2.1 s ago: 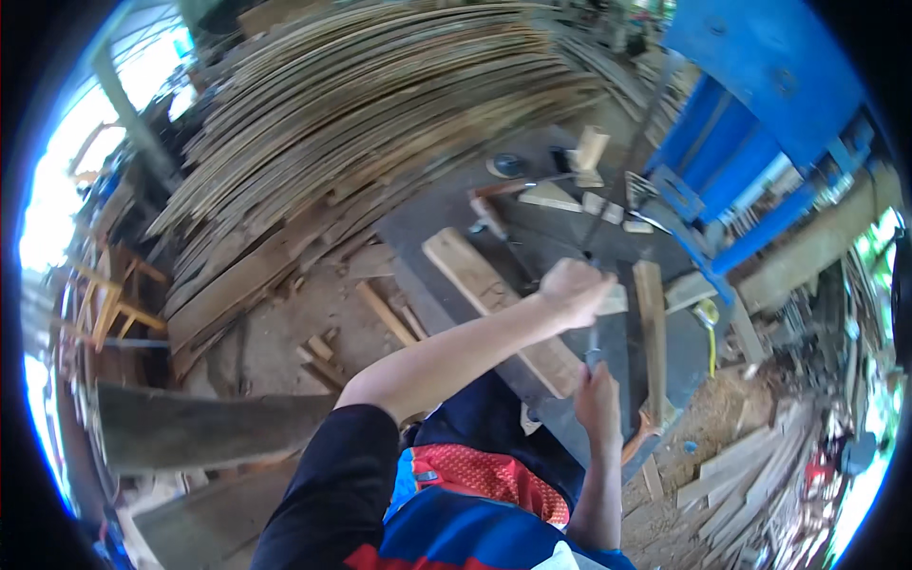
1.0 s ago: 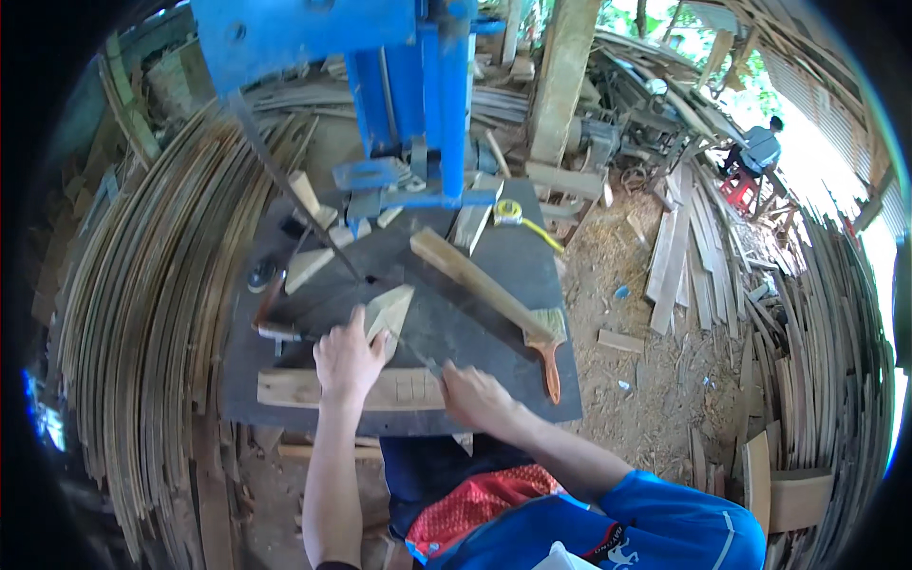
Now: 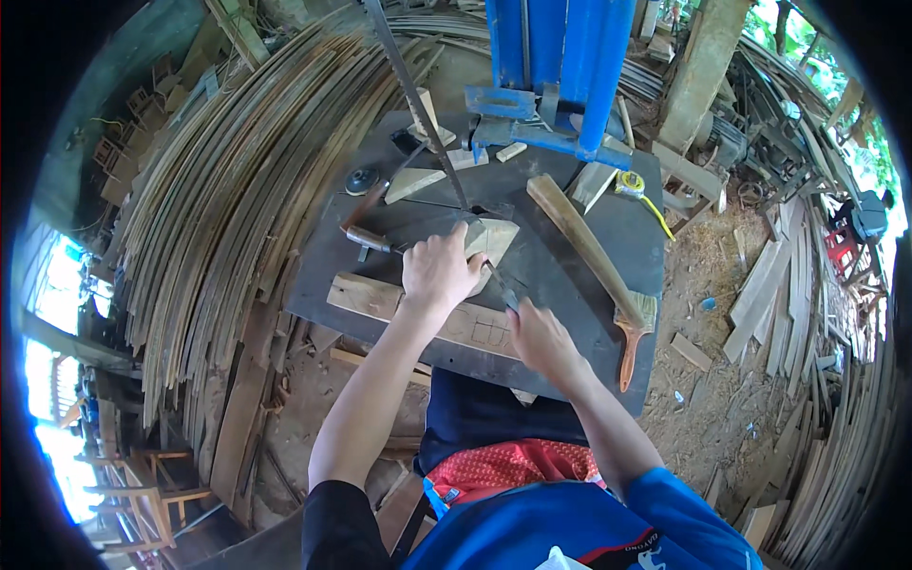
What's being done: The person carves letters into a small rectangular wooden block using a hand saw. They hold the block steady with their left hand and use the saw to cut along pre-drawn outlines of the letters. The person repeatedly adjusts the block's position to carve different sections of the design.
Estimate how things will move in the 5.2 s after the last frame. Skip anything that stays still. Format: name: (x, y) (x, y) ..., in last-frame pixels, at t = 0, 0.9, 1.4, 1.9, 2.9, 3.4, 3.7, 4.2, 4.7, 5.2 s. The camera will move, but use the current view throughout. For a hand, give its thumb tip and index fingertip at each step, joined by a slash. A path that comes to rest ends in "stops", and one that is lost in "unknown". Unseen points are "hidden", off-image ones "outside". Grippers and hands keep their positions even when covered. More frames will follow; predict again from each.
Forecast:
angular pale wooden block: (487, 245) (474, 252) (473, 258) (476, 249) (507, 260) (508, 256) (487, 246) (474, 249) stops
small hand saw with gray handle: (503, 288) (514, 314) (514, 328) (521, 319) (505, 296) (510, 296) (507, 298) (501, 300) (498, 291) (497, 289)
left hand: (479, 255)/(456, 236) (467, 258)/(437, 229) (460, 260)/(435, 228) (468, 262)/(445, 239) (493, 283)/(480, 253) (497, 280)/(484, 246) (477, 263)/(455, 235) (464, 257)/(437, 229) (464, 251)/(449, 218) (569, 520)/(585, 521)
right hand: (509, 311)/(524, 317) (529, 351)/(534, 346) (532, 355)/(541, 358) (536, 347)/(547, 350) (509, 316)/(522, 322) (510, 309)/(523, 317) (513, 320)/(525, 330) (513, 325)/(523, 331) (508, 310)/(520, 318) (508, 307)/(518, 315)

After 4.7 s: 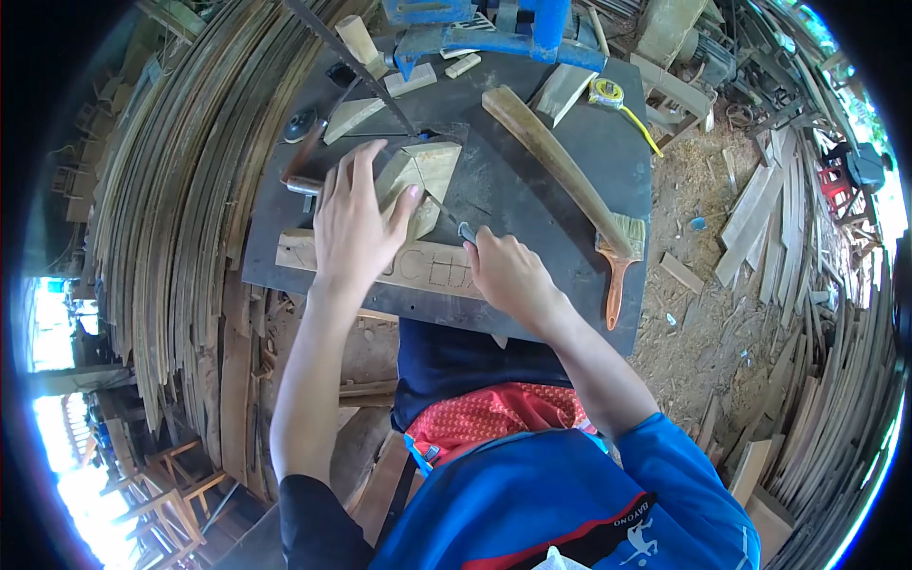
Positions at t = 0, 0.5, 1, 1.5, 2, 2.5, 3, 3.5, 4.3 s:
angular pale wooden block: (423, 181) (423, 181) (423, 181) (413, 178) (409, 182) (434, 214) (413, 187) stops
small hand saw with gray handle: (459, 224) (457, 222) (466, 230) (456, 215) (450, 216) (482, 241) (479, 240) (496, 268) (478, 241)
wooden plank with drawn letters: (382, 262) (382, 262) (382, 262) (382, 262) (382, 262) (387, 282) stops
left hand: (405, 185)/(382, 149) (527, 551)/(548, 550) (490, 336)/(460, 216) (410, 177)/(369, 171) (404, 178)/(361, 155) (429, 204)/(380, 176) (411, 182)/(371, 158) (412, 195)/(373, 166) (410, 180)/(373, 150)
right hand: (472, 244)/(487, 252) (471, 240)/(485, 249) (471, 237)/(488, 244) (466, 235)/(485, 241) (459, 238)/(479, 243) (494, 261)/(513, 267) (492, 262)/(510, 271) (503, 275)/(516, 281) (489, 268)/(500, 276)

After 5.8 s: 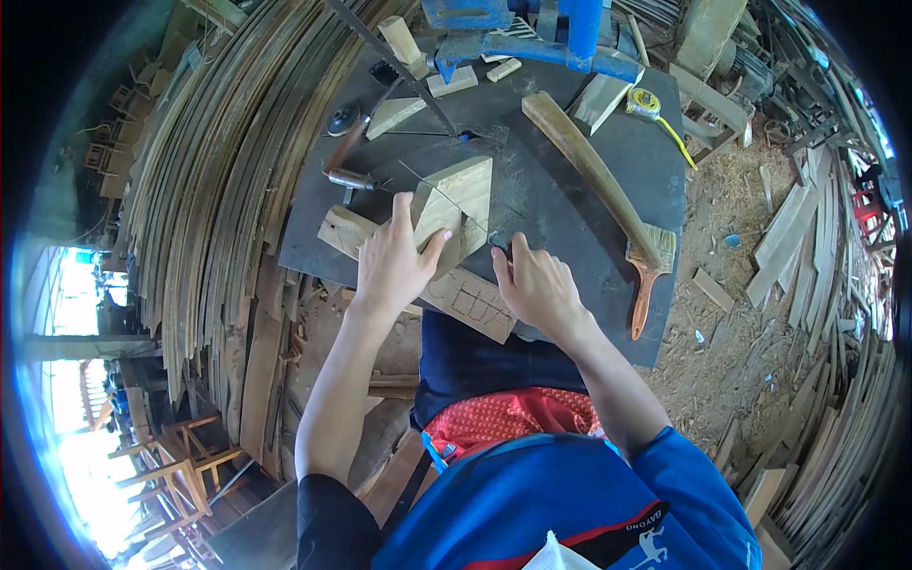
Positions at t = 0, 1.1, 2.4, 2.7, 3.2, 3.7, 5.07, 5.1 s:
angular pale wooden block: (452, 212) (489, 184) (481, 203) (483, 188) (479, 197) (471, 183) (515, 166) (517, 165)
small hand saw with gray handle: (490, 237) (527, 238) (514, 248) (519, 235) (508, 239) (508, 212) (515, 199) (514, 198)
left hand: (443, 232)/(409, 198) (501, 215)/(462, 187) (478, 237)/(451, 211) (481, 220)/(455, 194) (472, 221)/(444, 197) (462, 196)/(438, 186) (516, 155)/(498, 136) (515, 157)/(498, 138)
right hand: (498, 253)/(520, 261) (519, 250)/(538, 249) (515, 260)/(527, 264) (518, 249)/(534, 259) (506, 263)/(527, 261) (505, 226)/(536, 228) (516, 219)/(514, 250) (516, 218)/(513, 250)

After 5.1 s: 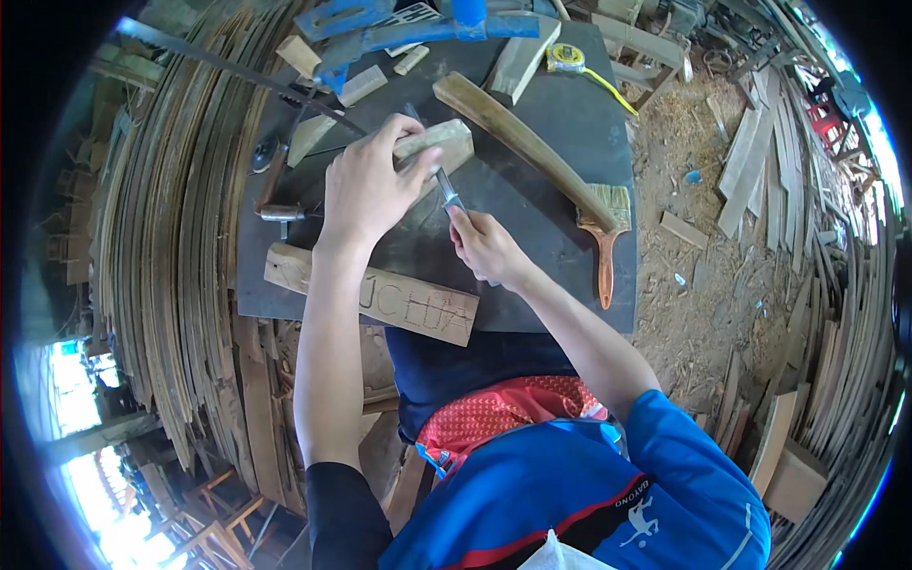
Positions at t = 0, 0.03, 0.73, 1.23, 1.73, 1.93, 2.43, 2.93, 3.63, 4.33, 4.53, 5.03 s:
angular pale wooden block: (432, 160) (435, 158) (426, 158) (428, 165) (427, 169) (429, 169) (426, 179) (419, 188) (417, 195) (433, 164) (423, 174) (421, 169)
small hand saw with gray handle: (447, 191) (446, 189) (448, 177) (462, 187) (462, 187) (462, 187) (472, 184) (464, 175) (447, 178) (454, 183) (457, 205) (472, 211)
left hand: (430, 148)/(408, 133) (430, 149)/(409, 135) (437, 124)/(435, 113) (433, 115)/(429, 112) (436, 113)/(428, 112) (436, 111)/(428, 111) (446, 114)/(439, 120) (438, 113)/(427, 108) (434, 118)/(420, 115) (429, 113)/(417, 111) (422, 118)/(410, 116) (416, 116)/(404, 114)
right hand: (451, 211)/(458, 244) (452, 211)/(457, 244) (455, 197)/(468, 211) (481, 205)/(487, 200) (476, 238)/(493, 215) (468, 242)/(492, 220) (481, 225)/(481, 230) (466, 203)/(481, 213) (450, 186)/(468, 201) (462, 204)/(472, 214) (470, 241)/(479, 252) (486, 241)/(496, 249)

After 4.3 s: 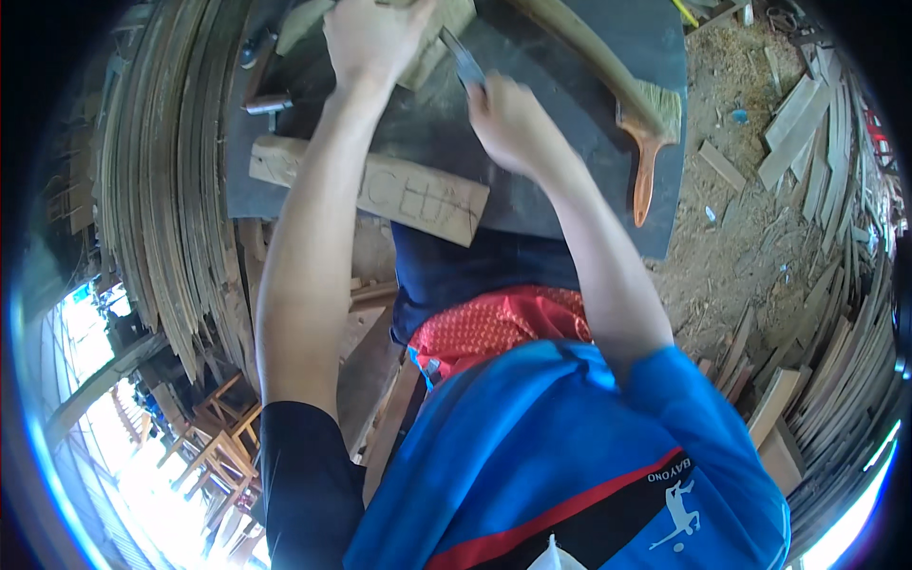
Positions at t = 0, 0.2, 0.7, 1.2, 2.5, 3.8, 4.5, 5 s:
angular pale wooden block: (435, 36) (423, 47) (419, 41) (422, 33) outside (476, 5) (495, 18) (489, 6)
small hand saw with gray handle: (465, 63) (468, 86) (486, 93) (475, 72) (522, 84) (524, 65) (535, 72) (529, 68)
left hand: outside outside outside outside outside (499, 8)/(478, 4) (510, 19)/outside (512, 10)/outside
right hand: (472, 83)/(484, 96) (480, 125)/(492, 138) (499, 126)/(512, 137) (485, 98)/(498, 113) (532, 121)/(543, 121) (523, 83)/(537, 98) (525, 78)/(541, 101) (521, 74)/(537, 98)

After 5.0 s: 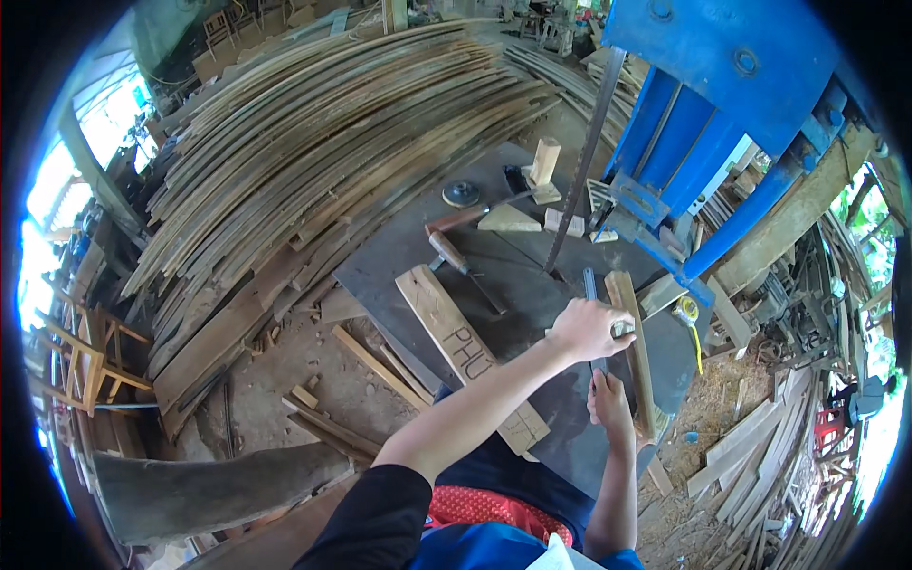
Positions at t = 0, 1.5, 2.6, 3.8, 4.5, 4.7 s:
angular pale wooden block: (620, 328) (621, 325) (615, 312) (550, 303) (589, 317) (596, 315)
small hand saw with gray handle: (597, 366) (601, 363) (596, 356) (562, 347) (572, 346) (578, 344)
left hand: (629, 339)/(626, 326) (627, 340)/(631, 323) (626, 322)/(627, 303) (546, 300)/(538, 261) (572, 333)/(571, 298) (575, 329)/(576, 301)
right hand: (596, 370)/(593, 388) (599, 373)/(596, 392) (586, 370)/(587, 388) (564, 369)/(569, 380) (573, 358)/(579, 370) (579, 354)/(587, 366)

